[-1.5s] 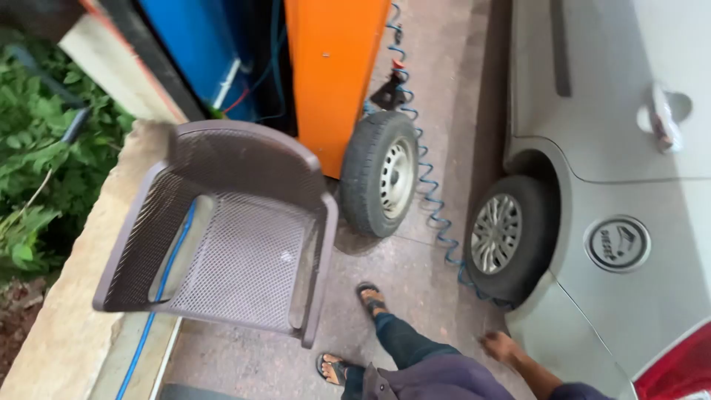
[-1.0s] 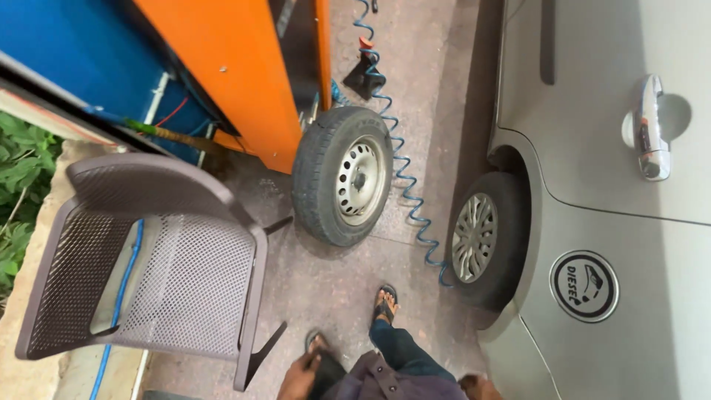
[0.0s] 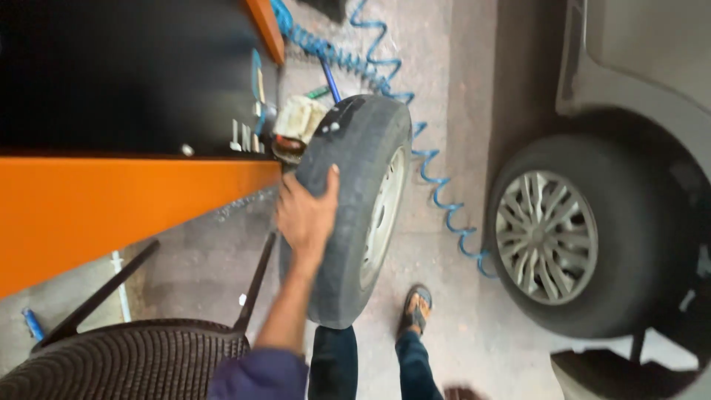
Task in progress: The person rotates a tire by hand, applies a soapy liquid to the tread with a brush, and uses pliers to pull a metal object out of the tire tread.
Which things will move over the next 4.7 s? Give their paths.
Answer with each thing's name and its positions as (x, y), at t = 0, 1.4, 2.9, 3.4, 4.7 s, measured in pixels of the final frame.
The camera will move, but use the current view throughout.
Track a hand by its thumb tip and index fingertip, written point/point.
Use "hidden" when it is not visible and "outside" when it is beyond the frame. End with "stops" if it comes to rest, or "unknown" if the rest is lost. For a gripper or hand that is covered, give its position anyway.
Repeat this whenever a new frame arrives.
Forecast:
loose car tire on a steel rim: (350, 211) (401, 260) (392, 280) (390, 277) (382, 267)
left hand: (335, 168)/(292, 172) (385, 355)/(358, 336) (375, 330)/(366, 319) (358, 336)/(357, 319) (378, 322)/(340, 300)

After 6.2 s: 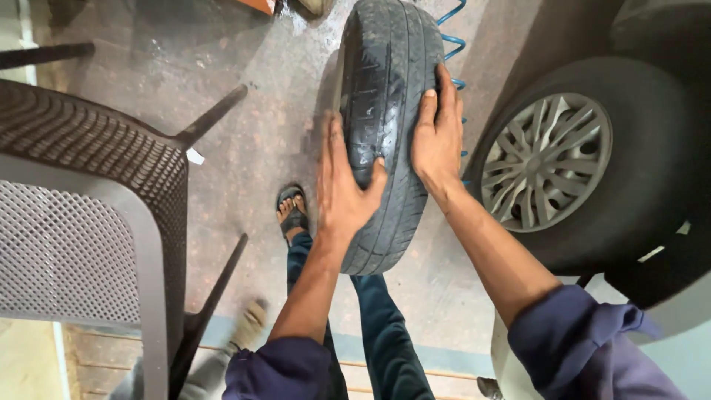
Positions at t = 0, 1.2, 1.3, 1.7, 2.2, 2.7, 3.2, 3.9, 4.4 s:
loose car tire on a steel rim: (387, 136) (384, 132) (383, 132) (379, 132) (377, 133) (376, 130) (376, 130) (386, 106) (389, 91)
left hand: (378, 162)/(340, 121) (386, 177)/(379, 140) (386, 178)/(378, 140) (382, 177)/(378, 140) (381, 177)/(373, 140) (380, 173)/(370, 146) (377, 169)/(369, 128) (393, 154)/(387, 115) (378, 158)/(372, 143)
right hand: (433, 92)/(442, 64) (428, 79)/(438, 53) (428, 79)/(438, 53) (424, 79)/(435, 52) (424, 78)/(435, 52) (422, 75)/(433, 49) (420, 72)/(434, 44) (422, 8)/outside outside

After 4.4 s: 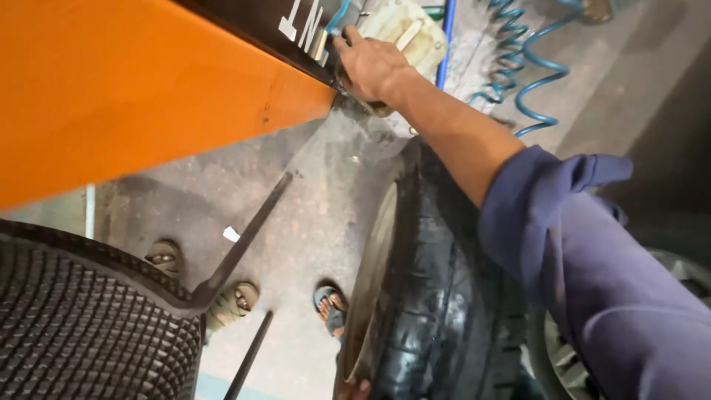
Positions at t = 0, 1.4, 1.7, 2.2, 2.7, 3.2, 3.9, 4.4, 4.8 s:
loose car tire on a steel rim: (433, 283) outside outside outside outside (423, 393) (443, 369) outside outside
paintbrush with an orange handle: hidden outside outside outside (476, 135) (354, 91) stops
left hand: (407, 381)/(402, 366) outside/(382, 383) outside/(380, 390) outside/(385, 391) outside/(371, 375) outside/(363, 371) outside/(346, 373) outside/(341, 394) outside/(384, 370)
right hand: (346, 79)/(341, 43) outside outside outside (533, 218)/(537, 189) (424, 135)/(425, 107) outside (427, 336)/(426, 260) outside/(473, 362)

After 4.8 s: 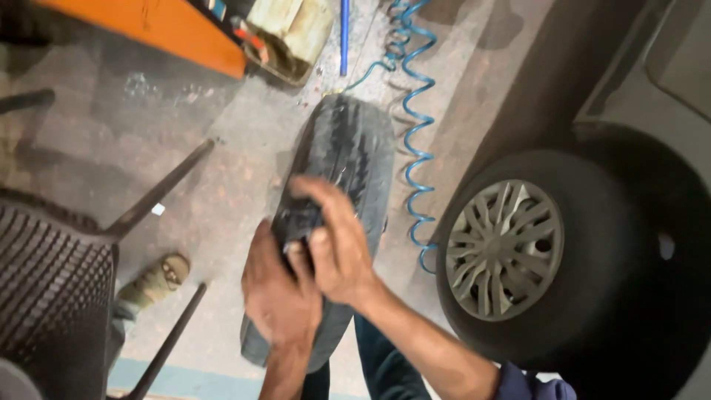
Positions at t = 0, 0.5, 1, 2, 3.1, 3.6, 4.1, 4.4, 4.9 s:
loose car tire on a steel rim: (328, 222) (320, 198) (313, 192) (310, 209) (267, 258) (263, 280) (260, 318) (286, 312) (277, 345)
paintbrush with an orange handle: (253, 42) (253, 42) (253, 42) (263, 57) (363, 254) (313, 194) (346, 242) (342, 316) (372, 326)
left hand: (290, 247)/(263, 222) (266, 193)/(255, 185) (305, 185)/(258, 177) (310, 273)/(256, 247) (194, 240)/(217, 225) (160, 278)/(215, 247) (251, 387)/(191, 336) (319, 386)/(237, 348) outside/(211, 375)
right hand: (316, 221)/(306, 178) (345, 121)/(299, 125) (308, 48)/(303, 57) (264, 70)/(255, 54) (362, 282)/(356, 274) (317, 215)/(336, 207) (348, 257)/(333, 249) (323, 326)/(333, 305) (360, 344)/(374, 326)

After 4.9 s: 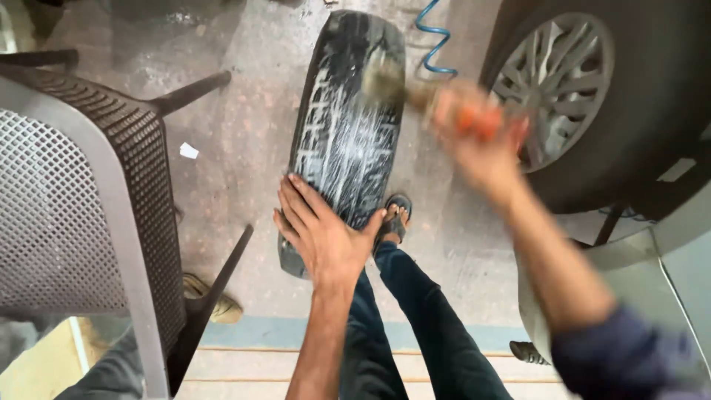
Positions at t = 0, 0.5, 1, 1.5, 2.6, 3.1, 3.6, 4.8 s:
loose car tire on a steel rim: (344, 142) (336, 184) (332, 218) (324, 244) (319, 261) (313, 269) (296, 274) (308, 283)
paintbrush with an orange handle: (439, 103) (449, 90) (410, 107) (358, 169) (415, 181) (390, 221) (334, 314) (370, 244)
left hand: (381, 213)/(286, 178) (369, 268)/(276, 241) (362, 301)/(271, 279) (362, 326)/(273, 309) (353, 330)/(262, 314) (353, 331)/(263, 313) (340, 320)/(252, 305) (348, 361)/(265, 348)
right hand: (432, 110)/(443, 90) (438, 111)/(444, 89) (391, 125)/(399, 101) (350, 198)/(346, 174) (405, 194)/(412, 177) (401, 217)/(386, 209) (333, 319)/(323, 297) (369, 257)/(363, 241)

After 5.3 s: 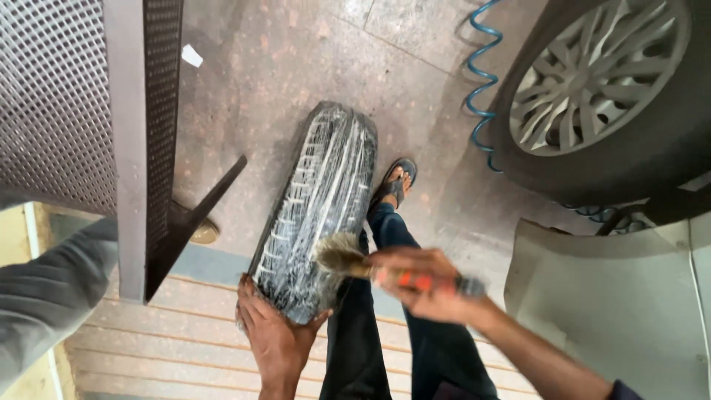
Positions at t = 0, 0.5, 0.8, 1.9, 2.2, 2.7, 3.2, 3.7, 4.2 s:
loose car tire on a steel rim: (313, 217) (320, 214) (322, 216) outside (416, 4) (416, 18) (399, 30) (388, 12) (355, 71)
paintbrush with an orange handle: (387, 273) (409, 148) (398, 192) (519, 54) (509, 38) outside outside outside (443, 120)
left hand: (330, 311)/(243, 279) (287, 213)/(278, 223) (302, 151)/(309, 188) (422, 126)/(344, 63) (416, 128)/(338, 67) (441, 156)/(353, 107) (404, 175)/(316, 124) (402, 154)/(297, 104) (377, 199)/(281, 180)
right hand: (390, 260)/(387, 247) (400, 146)/(402, 142) (388, 174)/(356, 179) (513, 34)/(519, 27) (517, 71)/(516, 39) outside outside outside (432, 141)/(424, 124)

